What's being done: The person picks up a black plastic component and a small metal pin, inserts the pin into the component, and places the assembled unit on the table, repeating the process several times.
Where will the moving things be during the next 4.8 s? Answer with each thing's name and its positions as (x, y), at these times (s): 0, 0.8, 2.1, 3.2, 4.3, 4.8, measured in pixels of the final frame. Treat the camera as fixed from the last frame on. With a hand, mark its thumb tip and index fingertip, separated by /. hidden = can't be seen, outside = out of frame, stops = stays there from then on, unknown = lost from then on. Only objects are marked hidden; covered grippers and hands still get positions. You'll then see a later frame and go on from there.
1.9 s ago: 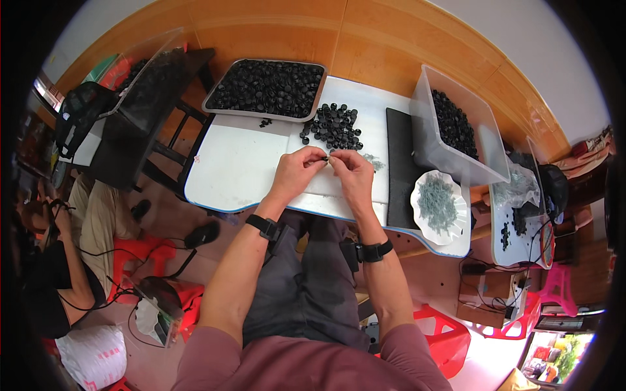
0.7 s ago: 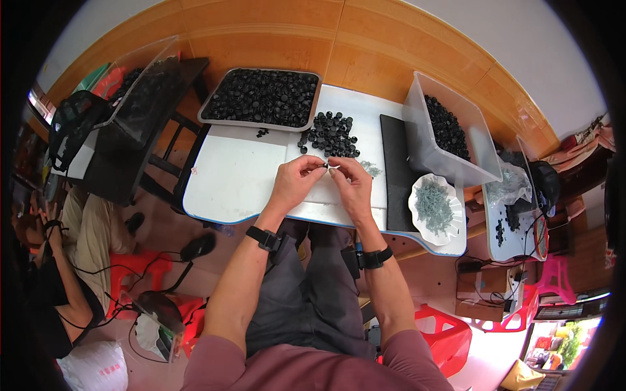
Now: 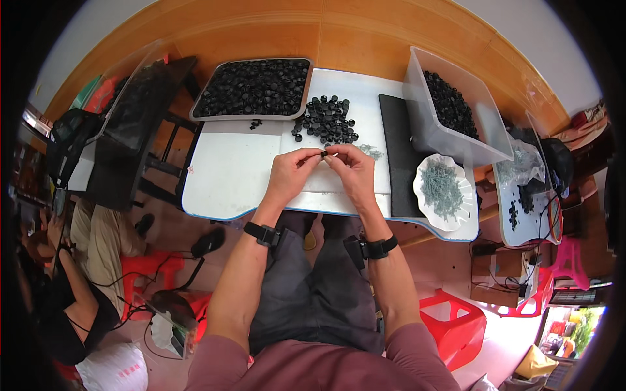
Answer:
small black plastic cap: (324, 153) (323, 154) (298, 140) (320, 152) stops
left hand: (317, 159)/(320, 152) (316, 157)/(318, 151) (300, 146)/(295, 136) (321, 158)/(317, 147) (321, 158)/(322, 147) (319, 157)/(322, 149)

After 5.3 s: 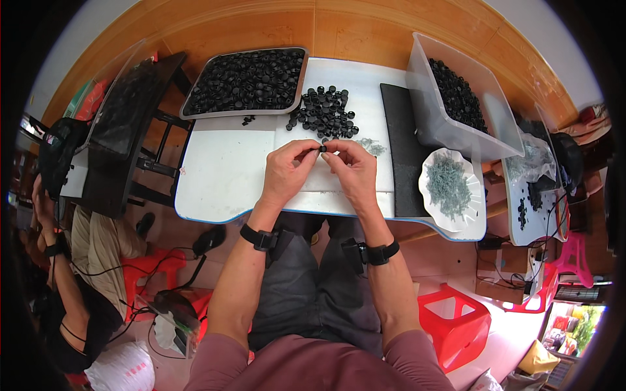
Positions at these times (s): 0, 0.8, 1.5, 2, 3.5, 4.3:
small black plastic cap: (323, 149) (355, 139) (329, 149) (328, 150) (326, 151) (346, 147)
right hand: (324, 156)/(326, 144) (360, 141)/(354, 136) (332, 153)/(332, 147) (331, 154)/(331, 146) (327, 157)/(328, 147) (354, 145)/(346, 143)

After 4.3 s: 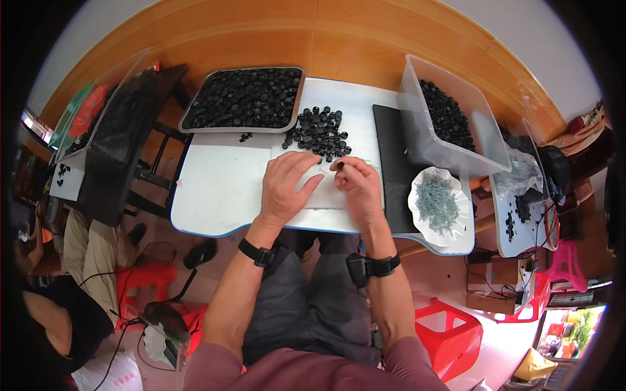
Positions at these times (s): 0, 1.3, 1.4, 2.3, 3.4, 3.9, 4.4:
small black plastic cap: (339, 166) (321, 247) (319, 249) (291, 240) hidden hidden hidden
left hand: (319, 177)/(318, 158) (319, 253)/(318, 241) (317, 254)/(317, 242) (291, 248)/(285, 233) (165, 356)/(167, 356) (188, 300)/(188, 296) (299, 182)/(300, 172)
right hand: (347, 165)/(339, 162) (330, 245)/(324, 242) (328, 246)/(323, 243) (324, 257)/(324, 253) (315, 271)/(316, 267) (316, 270)/(314, 266) (362, 175)/(362, 171)

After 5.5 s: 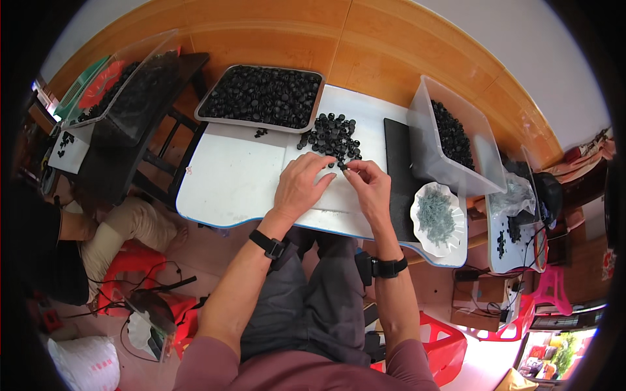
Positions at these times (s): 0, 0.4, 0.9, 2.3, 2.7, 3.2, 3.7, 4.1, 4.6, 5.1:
small black plastic cap: (321, 169) (336, 177) (318, 163) (327, 173) (326, 171) (328, 173) (330, 174) (331, 174) (315, 166) (325, 170)
left hand: (329, 174)/(331, 160) (330, 182)/(333, 171) (318, 168)/(320, 158) (325, 177)/(327, 167) (326, 176)/(326, 166) (327, 179)/(328, 167) (328, 180)/(329, 169) (327, 179)/(329, 169) (313, 171)/(310, 154) (322, 176)/(321, 165)
right hand: (345, 173)/(347, 166) (339, 178)/(337, 173) (342, 176)/(342, 170) (335, 174)/(335, 169) (335, 176)/(335, 169) (333, 178)/(332, 171) (337, 176)/(334, 171) (336, 177)/(335, 169) (341, 172)/(341, 165) (333, 175)/(336, 167)

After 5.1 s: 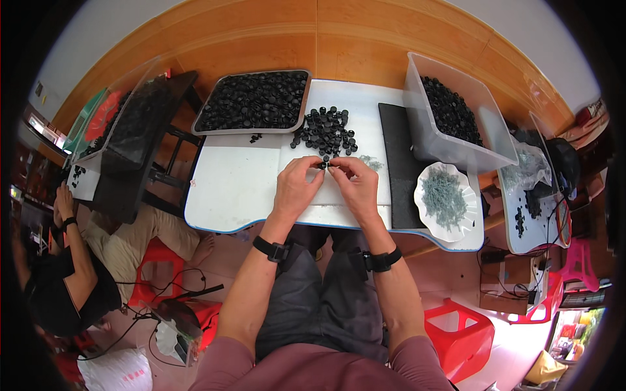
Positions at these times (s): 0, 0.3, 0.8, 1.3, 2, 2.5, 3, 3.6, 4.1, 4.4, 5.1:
right hand: (332, 168)/(333, 160) (331, 169)/(332, 161) (331, 169)/(332, 161) (333, 170)/(332, 163) (336, 169)/(335, 164) (335, 170)/(334, 165) (334, 169)/(333, 165) (335, 168)/(332, 166) (333, 170)/(331, 167) (332, 173)/(330, 169) (343, 160)/(336, 160)

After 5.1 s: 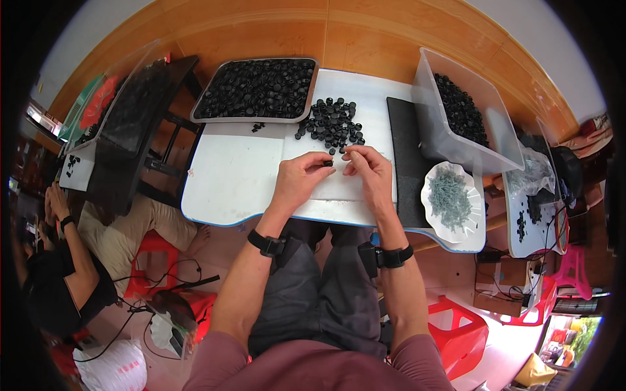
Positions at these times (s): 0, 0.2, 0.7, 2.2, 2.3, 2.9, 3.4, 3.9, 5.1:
small black plastic cap: hidden hidden hidden (317, 140) (318, 141) (328, 158) (331, 163) stops
small metal pin: hidden hidden hidden hidden hidden hidden (348, 150) (337, 158) hidden
left hand: (331, 170)/(330, 158) (331, 170)/(330, 160) (310, 132)/(305, 119) (323, 144)/(318, 140) (324, 144)/(319, 141) (328, 163)/(327, 152) (331, 166)/(332, 155) stops
right hand: (350, 154)/(342, 154) (348, 156)/(342, 157) (351, 156)/(347, 156) (379, 153)/(379, 149) (378, 154)/(377, 149) (356, 158)/(357, 155) (352, 151)/(347, 147) (340, 161)/(339, 156) (338, 165)/(339, 158)

